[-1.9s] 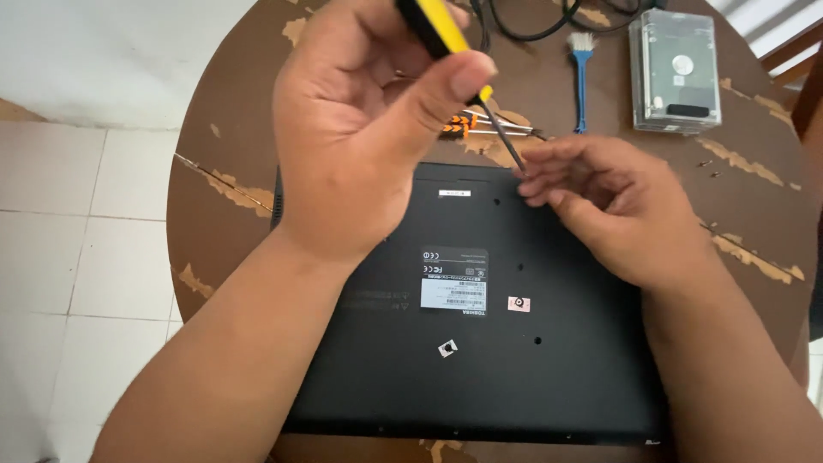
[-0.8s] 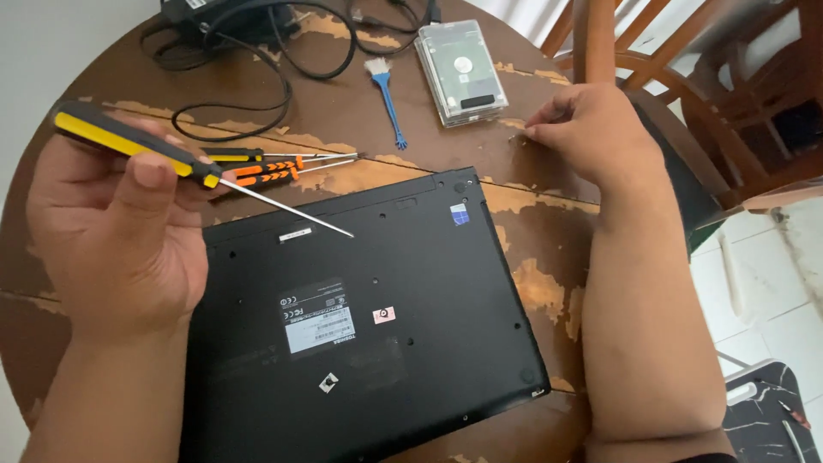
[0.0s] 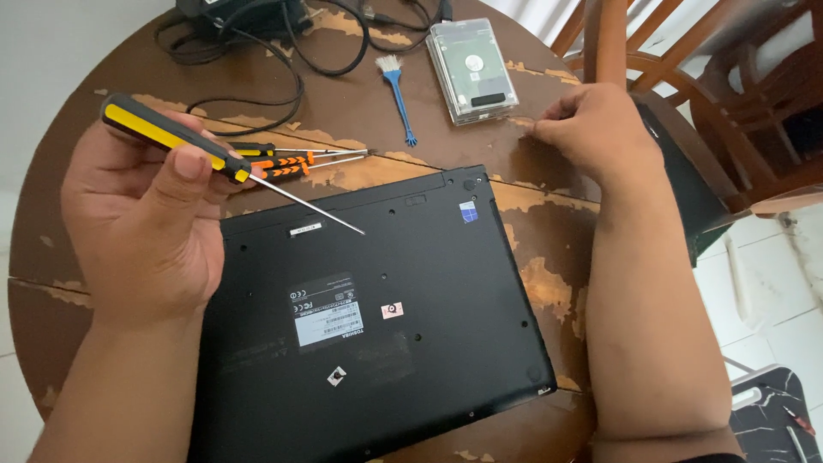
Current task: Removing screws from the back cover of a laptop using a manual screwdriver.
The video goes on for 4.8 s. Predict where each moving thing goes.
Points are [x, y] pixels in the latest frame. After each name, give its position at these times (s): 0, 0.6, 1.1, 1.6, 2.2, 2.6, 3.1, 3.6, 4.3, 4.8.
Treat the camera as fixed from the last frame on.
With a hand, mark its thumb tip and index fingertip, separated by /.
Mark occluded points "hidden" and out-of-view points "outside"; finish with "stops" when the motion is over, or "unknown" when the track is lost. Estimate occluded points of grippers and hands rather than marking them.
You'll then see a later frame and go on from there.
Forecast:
long black and yellow screwdriver: [237, 167] [333, 198] [427, 115] [413, 144] [406, 164] [404, 139] [420, 133] [412, 150] [420, 140] [415, 143]
left hand: [193, 146]/[187, 118] [325, 217]/[309, 185] [375, 236]/[369, 169] [376, 253]/[369, 183] [422, 145]/[437, 160] [427, 157]/[429, 163] [451, 152]/[451, 109] [421, 168]/[421, 173] [405, 156]/[432, 104] [401, 172]/[419, 92]
right hand: [536, 128]/[541, 138] [385, 212]/[377, 195] [401, 181]/[408, 187] [389, 200]/[389, 202] [400, 203]/[401, 208] [399, 203]/[404, 210] [397, 199]/[384, 195] [393, 201]/[402, 208] [399, 201]/[401, 199] [400, 195]/[414, 204]

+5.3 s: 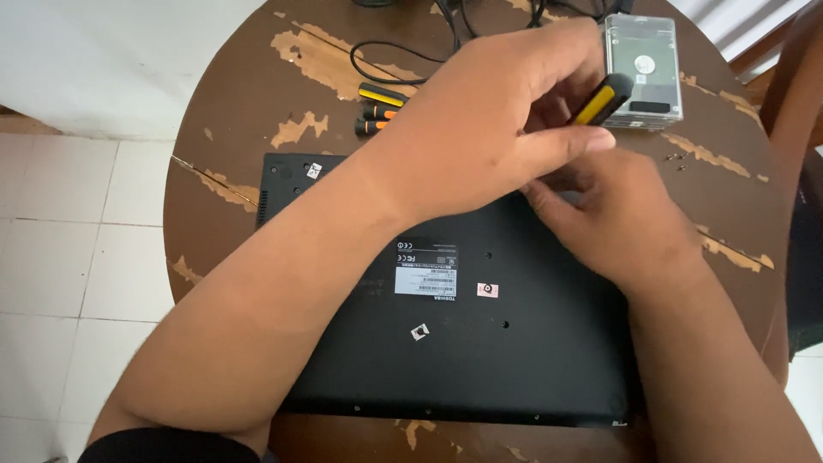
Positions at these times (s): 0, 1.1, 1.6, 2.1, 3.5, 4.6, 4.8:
long black and yellow screwdriver: [585, 118] [579, 124] [582, 133] [604, 121] [592, 123] [584, 133] [593, 133]
left hand: [603, 138]/[563, 109] [606, 148]/[560, 114] [602, 164]/[567, 132] [604, 144]/[630, 80] [595, 141]/[586, 121] [591, 152]/[642, 76] [602, 155]/[576, 124]
right hand: [536, 186]/[559, 197] [536, 190]/[537, 169] [543, 184]/[574, 199] [554, 175]/[562, 186] [543, 194]/[554, 196] [549, 191]/[557, 182] [544, 193]/[577, 207]

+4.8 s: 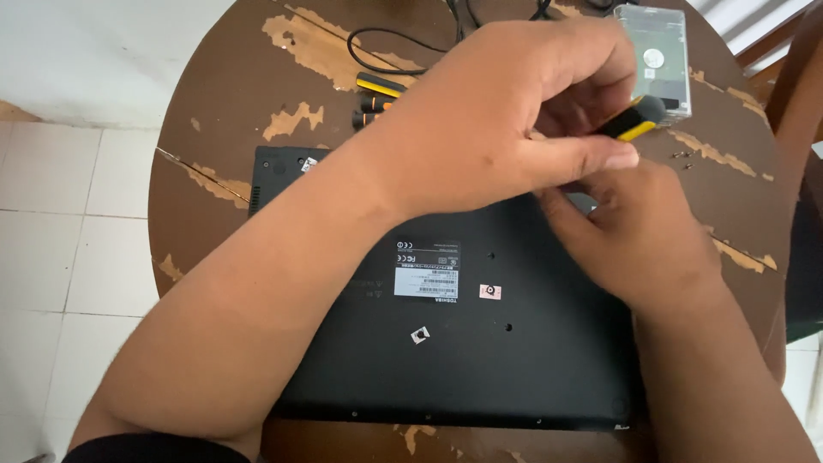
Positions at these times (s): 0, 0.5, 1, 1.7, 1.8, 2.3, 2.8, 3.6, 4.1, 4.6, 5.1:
long black and yellow screwdriver: [610, 131] [611, 131] [738, 107] outside outside [611, 219] [619, 197] [726, 122] [767, 105] [787, 95] [708, 101]
tiny laptop screw: hidden hidden [555, 163] [622, 112] [617, 115] [591, 128] [584, 126] [699, 155] hidden hidden hidden
left hand: [628, 158]/[602, 124] [626, 156]/[579, 129] [566, 109]/[590, 100] [591, 110]/[609, 118] [603, 95]/[626, 75] [597, 108]/[609, 54] [580, 120]/[605, 75] [548, 188]/[552, 166] [553, 188]/[554, 163] [590, 228]/[574, 175] [589, 225]/[595, 164]
right hand: [551, 193]/[584, 208] [558, 185]/[573, 190] [621, 130]/[641, 124] [757, 120]/[762, 119] [737, 134]/[742, 123] [589, 130]/[604, 129] [597, 131]/[587, 139] [713, 158]/[712, 151] [757, 133]/[735, 137] [730, 107]/[667, 130] [663, 115]/[626, 151]

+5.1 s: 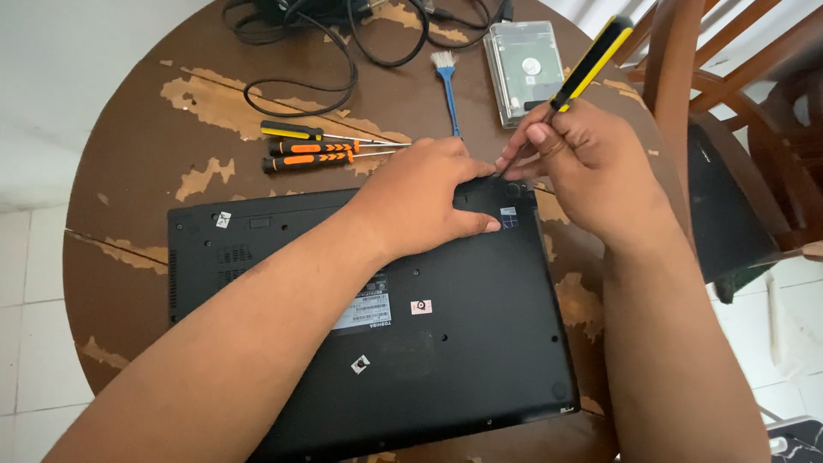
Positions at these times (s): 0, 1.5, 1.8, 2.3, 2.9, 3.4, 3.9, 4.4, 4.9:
long black and yellow screwdriver: [561, 103] [559, 137] [564, 102] [565, 102] [565, 99] [567, 104] [604, 96] [694, 63] [706, 112]
tiny laptop screw: hidden hidden hidden hidden hidden hidden [511, 168] [531, 126] [575, 87]
left hand: [497, 226]/[495, 169] [613, 108]/[635, 96] [643, 120]/[583, 71] [601, 115]/[641, 51] [602, 118]/[561, 95] [603, 136]/[545, 95] [582, 34]/[588, 19] [532, 139]/[518, 151] [572, 84]/[570, 76]
right hand: [527, 121]/[511, 156] [526, 159]/[550, 177] [536, 157]/[550, 182] [531, 155]/[550, 175] [509, 173]/[518, 169] [513, 168]/[524, 168] [540, 138]/[556, 165] [588, 93]/[588, 94] [599, 113]/[597, 99]

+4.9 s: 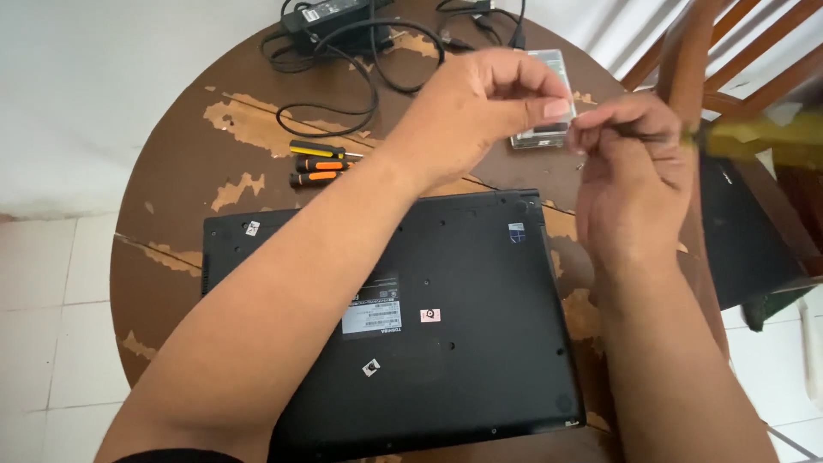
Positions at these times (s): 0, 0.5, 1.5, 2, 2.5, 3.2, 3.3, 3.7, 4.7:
long black and yellow screwdriver: [694, 136] [629, 87] [616, 139] [664, 109] [671, 108] [602, 138] [597, 139] [600, 140] [586, 155]
tiny laptop screw: [570, 113] [575, 117] [606, 165] hidden hidden hidden hidden hidden hidden
left hand: [566, 110]/[566, 103] [566, 123]/[568, 112] [551, 190]/[551, 194] [508, 173]/[541, 179] [532, 193]/[537, 193] [530, 190]/[538, 198] [533, 190]/[537, 198] [533, 189]/[536, 200] [599, 169]/[633, 129]
right hand: [597, 136]/[593, 124] [579, 113]/[588, 143] [615, 166]/[611, 174] [651, 126]/[649, 136] [589, 143]/[583, 149] [551, 179]/[557, 196] [551, 181]/[552, 191] [554, 182]/[552, 186] [563, 176]/[581, 193]

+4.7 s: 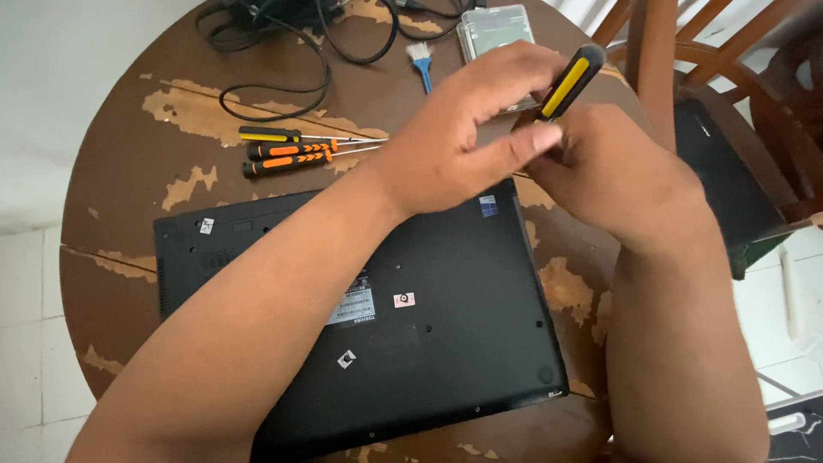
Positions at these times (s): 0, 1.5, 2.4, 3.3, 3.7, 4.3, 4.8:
long black and yellow screwdriver: [547, 114] [560, 100] [556, 96] [592, 81] [567, 96] [569, 92] [599, 70]
left hand: [556, 128]/[591, 79] [583, 108]/[603, 38] [569, 104]/[600, 40] [477, 146]/[499, 156] [476, 164]/[503, 165] [474, 162]/[501, 163] [475, 170]/[500, 165]
right hand: [527, 140]/[547, 157] [533, 155]/[546, 165] [532, 157]/[533, 160] [531, 142]/[535, 155] [516, 150]/[519, 163] [516, 148]/[518, 156] [525, 126]/[528, 139]

